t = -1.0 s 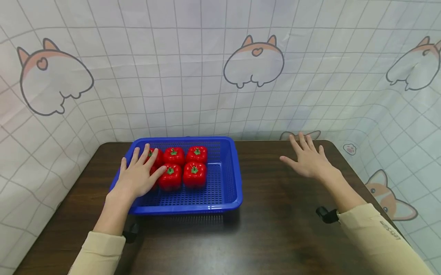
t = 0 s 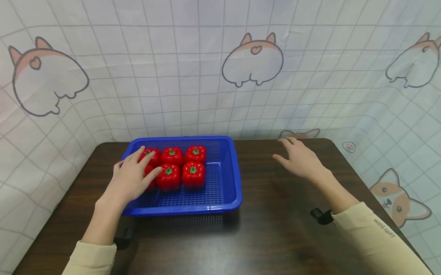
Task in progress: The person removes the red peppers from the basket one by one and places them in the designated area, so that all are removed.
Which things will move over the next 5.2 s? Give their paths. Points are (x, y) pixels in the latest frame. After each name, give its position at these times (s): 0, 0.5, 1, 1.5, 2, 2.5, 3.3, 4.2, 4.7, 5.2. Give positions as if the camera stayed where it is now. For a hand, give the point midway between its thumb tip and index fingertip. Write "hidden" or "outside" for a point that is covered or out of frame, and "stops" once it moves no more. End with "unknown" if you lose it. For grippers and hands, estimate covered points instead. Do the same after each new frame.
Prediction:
red bell pepper: (194, 175) (194, 175) (194, 175) (194, 175) (194, 175) (194, 175) (194, 176) (200, 172) (205, 164) (219, 152)
left hand: (160, 160) (151, 166) (140, 173) (135, 178) (131, 181) stops
right hand: (273, 148) (257, 146) (232, 147) (211, 155) (193, 158) (187, 167) (189, 176) (194, 169) (202, 161) (214, 151)

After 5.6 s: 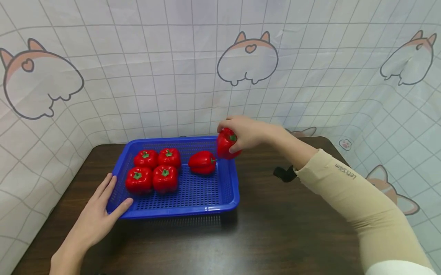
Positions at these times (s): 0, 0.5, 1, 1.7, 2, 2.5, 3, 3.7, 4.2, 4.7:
red bell pepper: (229, 144) (248, 140) (253, 144) (248, 156) (246, 157) stops
right hand: (225, 142) (244, 138) (248, 142) (243, 153) (241, 154) (241, 153) (238, 141) (217, 139) (204, 149) (201, 155)

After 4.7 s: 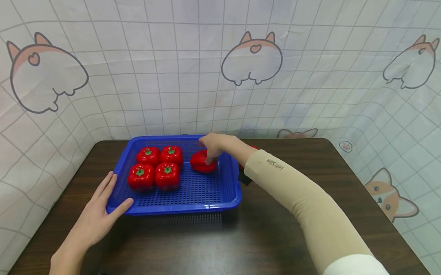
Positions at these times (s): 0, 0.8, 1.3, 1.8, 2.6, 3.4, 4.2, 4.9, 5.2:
red bell pepper: (203, 161) (204, 161) (206, 159) (206, 155) (212, 148) (236, 136) (263, 132) (275, 140) (275, 147)
right hand: (203, 154) (203, 158) (203, 156) (203, 151) (210, 145) (232, 135) (257, 131) (268, 138) (268, 144)

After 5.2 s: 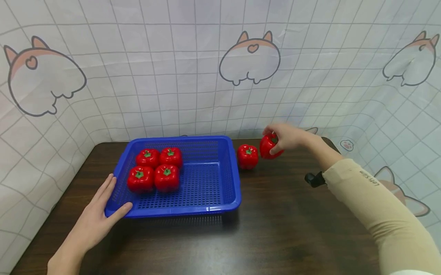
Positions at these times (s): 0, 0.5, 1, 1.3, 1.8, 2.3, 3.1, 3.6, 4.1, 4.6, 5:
red bell pepper: (271, 146) (270, 152) (268, 156) stops
right hand: (265, 143) (263, 150) (261, 154) (260, 154) (258, 147) (238, 135) (193, 150) (175, 166) (167, 176) (166, 179) (168, 183)

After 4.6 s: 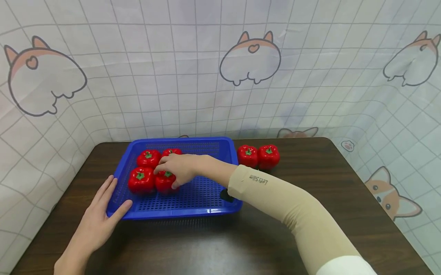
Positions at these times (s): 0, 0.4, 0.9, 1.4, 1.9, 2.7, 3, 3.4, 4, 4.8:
red bell pepper: (167, 180) (170, 181) (174, 182) (177, 178) (187, 170) (209, 161) (221, 156) (240, 151) (269, 144) (293, 144)
right hand: (166, 179) (168, 182) (170, 184) (173, 178) (182, 170) (205, 161) (216, 157) (234, 151) (263, 143) (286, 143)

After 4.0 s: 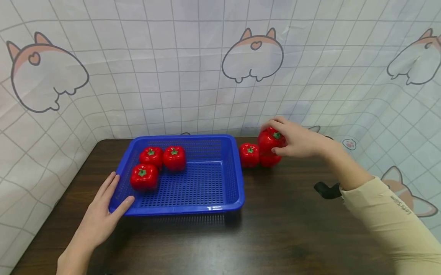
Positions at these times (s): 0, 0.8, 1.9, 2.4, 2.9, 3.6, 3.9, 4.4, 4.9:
red bell pepper: (272, 141) (296, 142) (292, 152) stops
right hand: (265, 141) (289, 141) (285, 151) (282, 152) (279, 145) (254, 131) (240, 129) (206, 133) (182, 145)

